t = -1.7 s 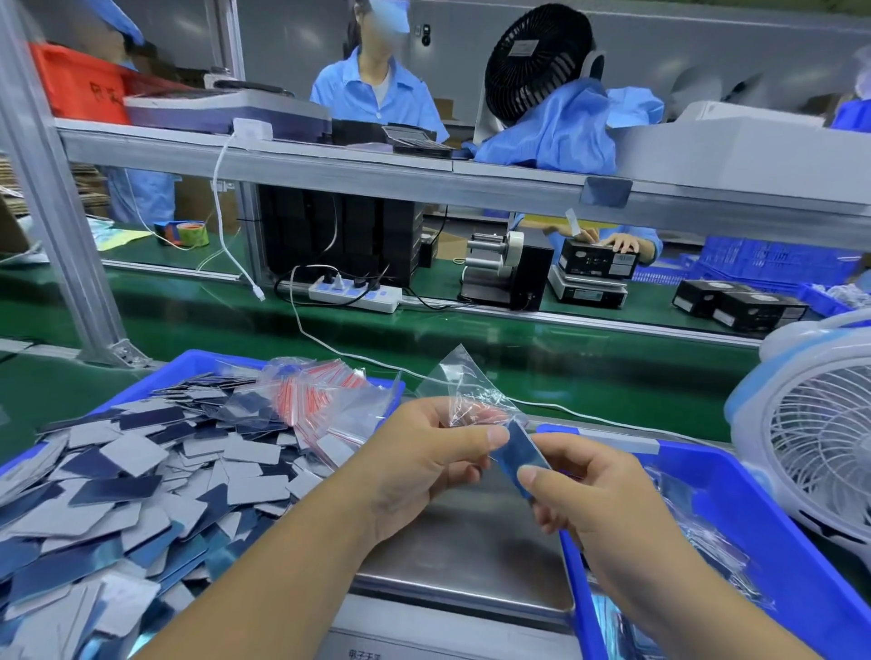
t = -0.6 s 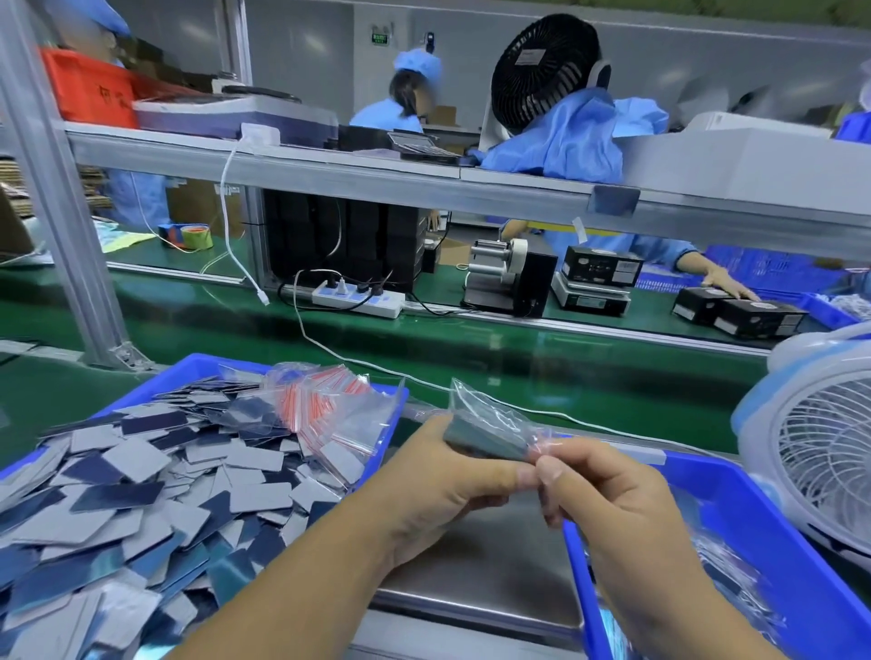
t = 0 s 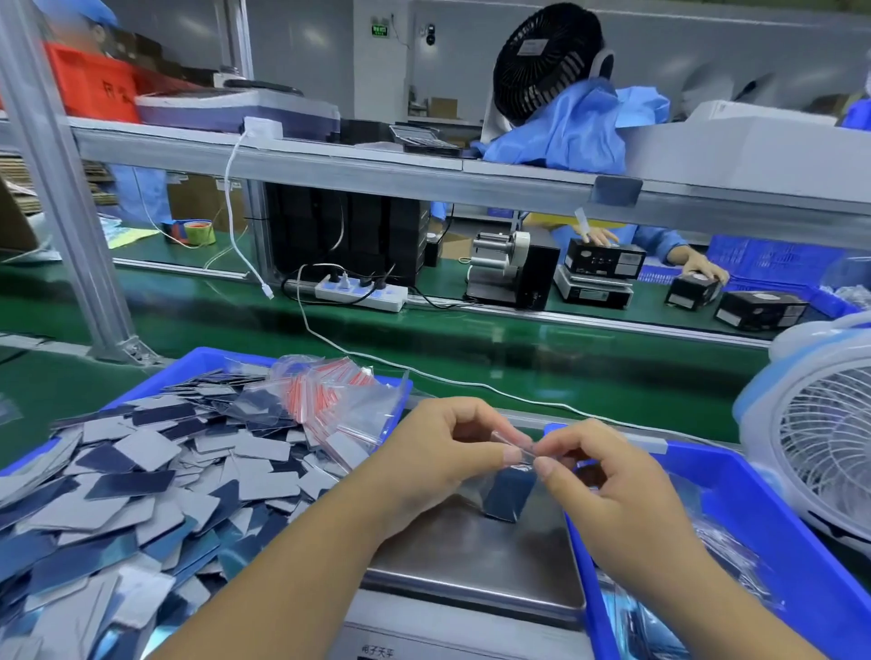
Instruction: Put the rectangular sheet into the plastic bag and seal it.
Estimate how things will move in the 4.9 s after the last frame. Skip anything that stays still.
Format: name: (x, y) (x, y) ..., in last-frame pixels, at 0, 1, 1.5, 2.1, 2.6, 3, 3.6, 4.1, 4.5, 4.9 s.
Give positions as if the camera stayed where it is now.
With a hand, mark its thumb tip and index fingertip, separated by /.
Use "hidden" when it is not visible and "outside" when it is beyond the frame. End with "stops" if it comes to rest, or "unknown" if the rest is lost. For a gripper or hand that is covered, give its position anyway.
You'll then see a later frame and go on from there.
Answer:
stack of blue rectangular sheets: (508, 493) (519, 501) (514, 505) (512, 507) (513, 516) (504, 506) (537, 499) hidden hidden hidden
small clear zip bag: (501, 483) (515, 492) (512, 496) (512, 496) (510, 504) (506, 496) (536, 488) hidden hidden hidden
left hand: (519, 456)/(524, 447) (529, 469)/(527, 459) (529, 468)/(529, 466) (501, 463)/(499, 462) (526, 474)/(528, 474) (504, 470)/(505, 464) (513, 448)/(515, 455) (507, 454)/(511, 477) (497, 437)/(501, 463) (326, 410)/(346, 418)
right hand: (535, 463)/(530, 456) (538, 471)/(550, 463) (536, 474)/(549, 466) (535, 480)/(554, 475) (528, 479)/(542, 471) (532, 478)/(566, 473) (548, 444)/(544, 457) (591, 517)/(607, 535) (566, 489)/(574, 506) (457, 575)/(468, 579)

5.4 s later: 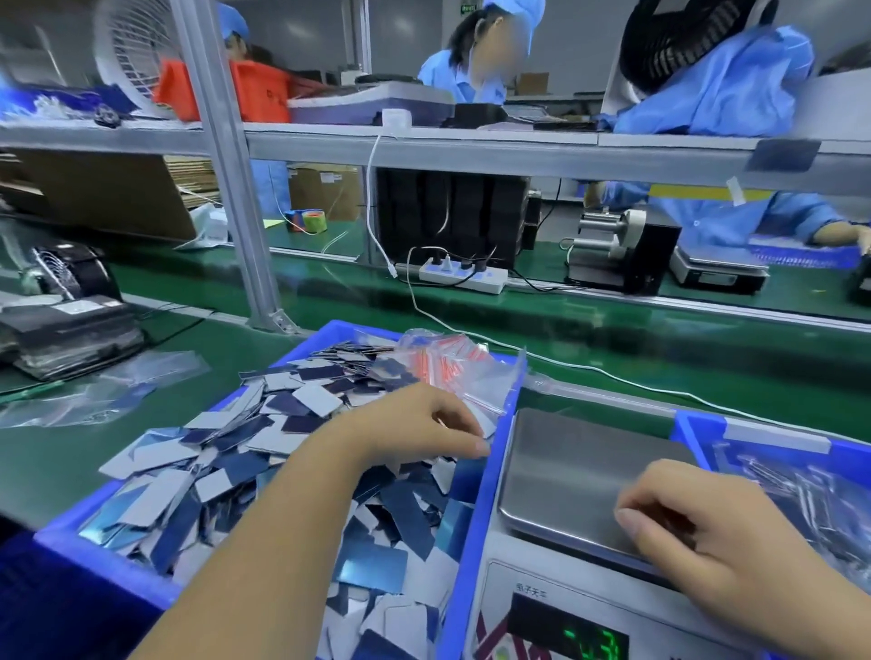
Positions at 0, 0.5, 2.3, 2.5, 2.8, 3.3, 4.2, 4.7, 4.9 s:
bunch of blue and grey rectangular sheets: hidden hidden hidden hidden (336, 361) (367, 335) (616, 448) (614, 480) (620, 492)
left hand: (493, 446)/(483, 441) (456, 426)/(462, 418) unknown

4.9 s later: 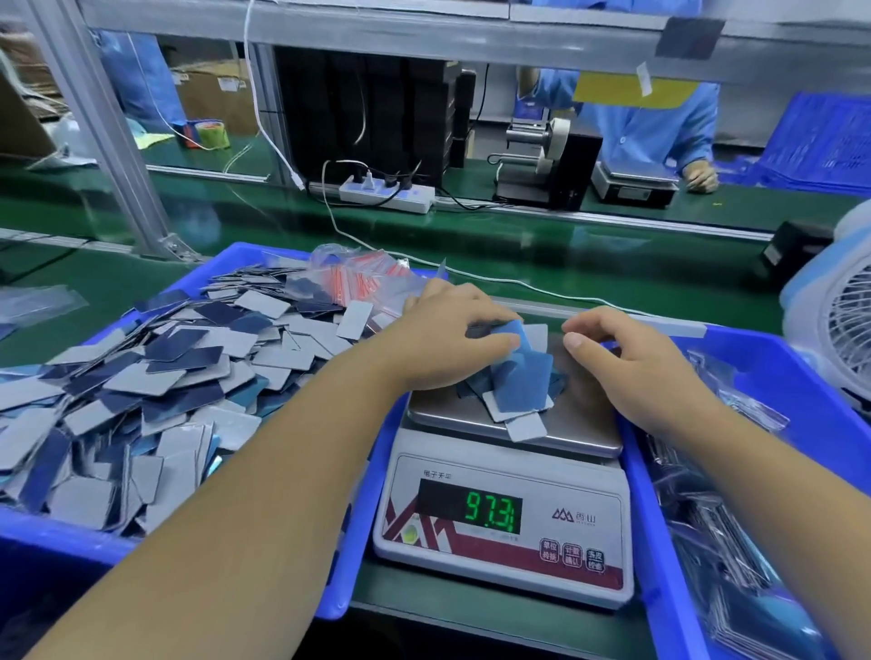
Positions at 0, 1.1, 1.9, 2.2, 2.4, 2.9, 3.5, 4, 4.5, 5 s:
bunch of blue and grey rectangular sheets: (519, 378) (512, 383) (507, 389) (502, 387) (512, 389) (512, 389) (512, 389) (516, 391) stops
few blue and white rectangular sheets: hidden (514, 341) (521, 336) (506, 291) (459, 279) hidden hidden hidden hidden hidden
left hand: (512, 332)/(527, 317) (483, 291)/(492, 284) (513, 331)/(513, 335) (483, 280)/(482, 293) (436, 264)/(444, 271) (362, 305)/(351, 314) (494, 367)/(508, 333) (529, 456)/(507, 368) (512, 429)/(513, 374) (499, 399)/(529, 379)
right hand: (568, 336)/(562, 334) (566, 342)/(558, 349) (529, 402)/(509, 387) (531, 402)/(511, 388) (552, 371)/(532, 358) (552, 371)/(536, 370) (527, 454)/(517, 340) (514, 447)/(506, 357) (519, 452)/(506, 366) (514, 454)/(501, 364)

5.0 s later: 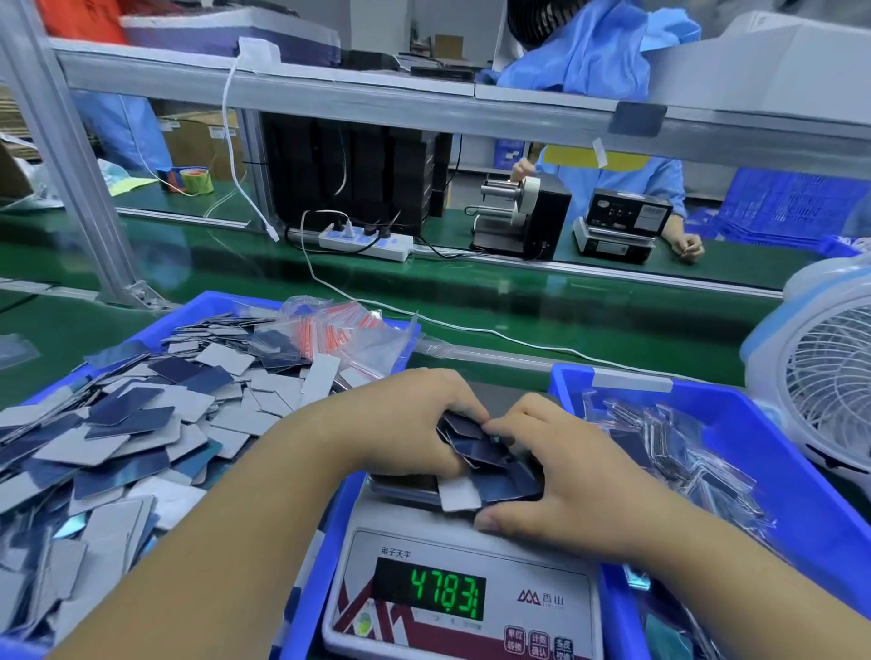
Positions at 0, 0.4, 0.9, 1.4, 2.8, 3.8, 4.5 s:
bunch of blue and grey rectangular sheets: (485, 463) (484, 460) (486, 467) (482, 451) (514, 402) (498, 422) (514, 411)
left hand: (462, 467)/(494, 444) (460, 478)/(498, 409) (462, 536)/(511, 434) (446, 463)/(493, 436) (491, 415)/(507, 411) (503, 451)/(499, 399) (466, 406)/(480, 379)
right hand: (475, 531)/(466, 428) (469, 519)/(473, 433) (470, 519)/(465, 437) (489, 483)/(478, 442) (528, 419)/(524, 414) (499, 439)/(495, 416) (530, 412)/(548, 426)

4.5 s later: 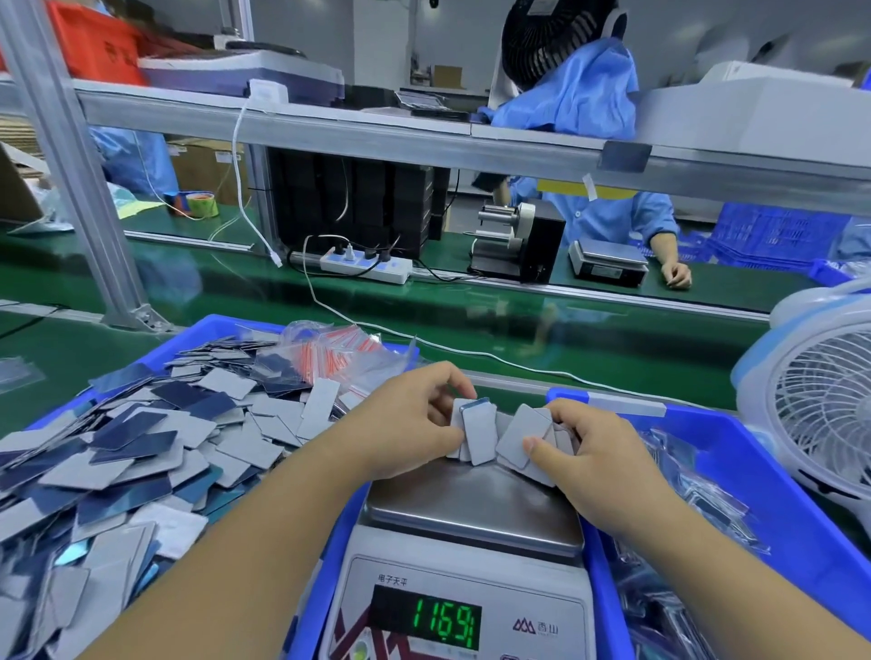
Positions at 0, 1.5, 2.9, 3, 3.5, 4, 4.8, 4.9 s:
left hand: (463, 433)/(476, 406) (494, 447)/(517, 376) (503, 450)/(497, 444) (503, 454)/(498, 445) (495, 441)/(524, 408) (487, 440)/(521, 415) (493, 447)/(528, 421) (494, 449)/(529, 421)
right hand: (525, 438)/(542, 453) (498, 456)/(491, 400) (511, 447)/(491, 416) (507, 445)/(491, 419) (527, 428)/(519, 422) (535, 453)/(524, 433) (511, 455)/(495, 408) (509, 463)/(494, 411)

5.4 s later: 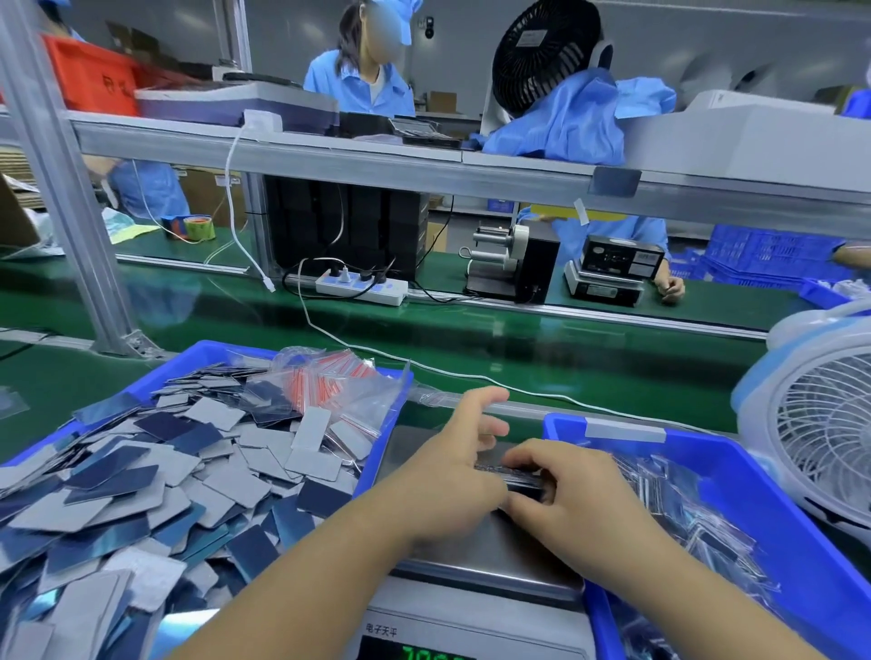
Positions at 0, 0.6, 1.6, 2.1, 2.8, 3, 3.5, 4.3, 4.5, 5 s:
bunch of blue and grey rectangular sheets: (519, 482) (518, 483) (509, 460) (532, 438) (520, 447) (520, 448) (512, 494) (522, 440) (520, 444) (508, 457)
small clear zip bag: hidden hidden (449, 364) (498, 378) (455, 423) (433, 376) (430, 382) (456, 394) (458, 399) (473, 412)
left hand: (491, 490)/(518, 396) (519, 508)/(548, 419) (439, 378)/(442, 367) (485, 413)/(503, 399) (496, 448)/(496, 454) (473, 395)/(433, 436) (477, 411)/(459, 434) (495, 419)/(515, 426) (498, 423)/(515, 426) (516, 462)/(520, 451)
right hand: (495, 499)/(490, 476) (504, 516)/(465, 469) (495, 491)/(494, 453) (527, 454)/(505, 426) (522, 462)/(508, 426) (513, 467)/(511, 426) (499, 507)/(489, 485) (508, 457)/(516, 424) (515, 455)/(509, 424) (508, 479)/(519, 442)

